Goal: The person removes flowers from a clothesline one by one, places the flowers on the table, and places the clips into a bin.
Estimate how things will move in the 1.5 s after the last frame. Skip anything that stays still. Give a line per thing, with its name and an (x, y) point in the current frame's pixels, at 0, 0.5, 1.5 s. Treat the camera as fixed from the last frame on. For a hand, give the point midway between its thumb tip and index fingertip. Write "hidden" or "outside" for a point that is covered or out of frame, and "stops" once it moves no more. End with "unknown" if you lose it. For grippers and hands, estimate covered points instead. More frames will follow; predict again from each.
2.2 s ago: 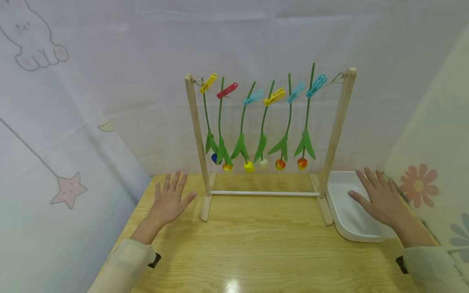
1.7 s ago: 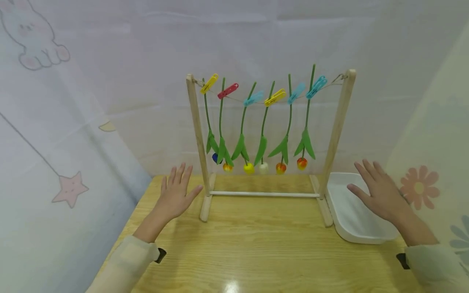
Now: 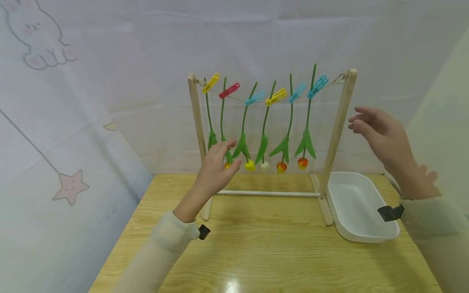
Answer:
left hand: (233, 150) (253, 143) (288, 130)
right hand: (348, 116) (340, 106) (324, 87)

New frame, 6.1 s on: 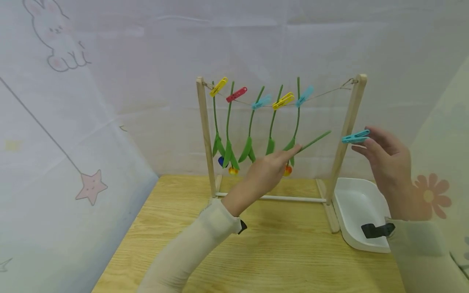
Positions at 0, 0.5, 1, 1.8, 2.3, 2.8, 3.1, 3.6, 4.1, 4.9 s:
red-orange artificial tulip: (284, 158) (269, 172) (258, 181) (248, 192) (245, 196) (242, 202) (242, 205) (244, 205) stops
teal clothespin: (355, 138) (357, 154) (358, 163) (360, 178) (367, 184) (370, 190) (371, 194) (372, 196) (370, 198) (345, 207)
left hand: (288, 154) (279, 170) (273, 180) (265, 192) (264, 200) (262, 205) (263, 208) (264, 211) stops
right hand: (359, 135) (360, 152) (362, 162) (364, 177) (370, 184) (372, 190) (373, 194) (375, 196) (372, 198) (370, 195)

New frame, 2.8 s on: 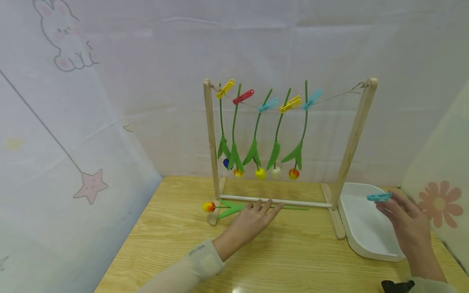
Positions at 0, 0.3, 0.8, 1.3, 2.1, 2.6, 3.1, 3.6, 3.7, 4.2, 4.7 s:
red-orange artificial tulip: (249, 207) (249, 210) (250, 210) (250, 213) (252, 212) (256, 214) stops
teal clothespin: (379, 197) (380, 201) (381, 202) (379, 205) (352, 214) stops
left hand: (267, 209) (268, 212) (268, 215) (268, 216) (266, 216) (266, 212) (268, 207) (270, 197) (271, 195) (279, 189) (282, 174)
right hand: (381, 196) (382, 200) (383, 203) (380, 205) (379, 202) (374, 189) (370, 175) (363, 164) (362, 162) (355, 150) (348, 138)

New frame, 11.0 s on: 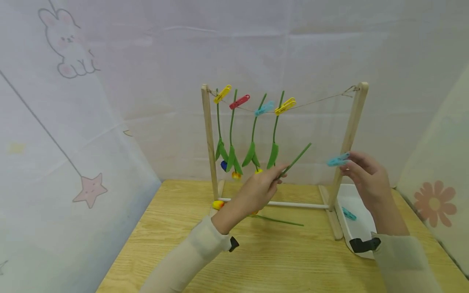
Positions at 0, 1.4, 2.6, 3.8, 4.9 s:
red-orange artificial tulip: (270, 184) (250, 207) (242, 217) (240, 223) (244, 224)
light blue clothespin: (339, 160) (360, 188) (378, 208) (379, 211) (358, 229)
left hand: (279, 173) (265, 205) (260, 223) (258, 232) (252, 220)
right hand: (341, 160) (364, 188) (383, 208) (382, 212) (377, 199)

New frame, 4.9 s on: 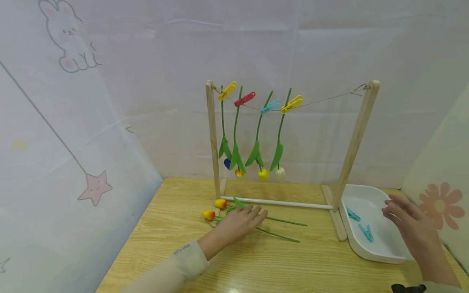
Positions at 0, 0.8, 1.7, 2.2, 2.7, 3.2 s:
left hand: (255, 220) (254, 198) (263, 177) (263, 163) (266, 149) (271, 135)
right hand: (384, 201) (363, 180) (351, 160) (343, 146) (333, 130) (321, 114)

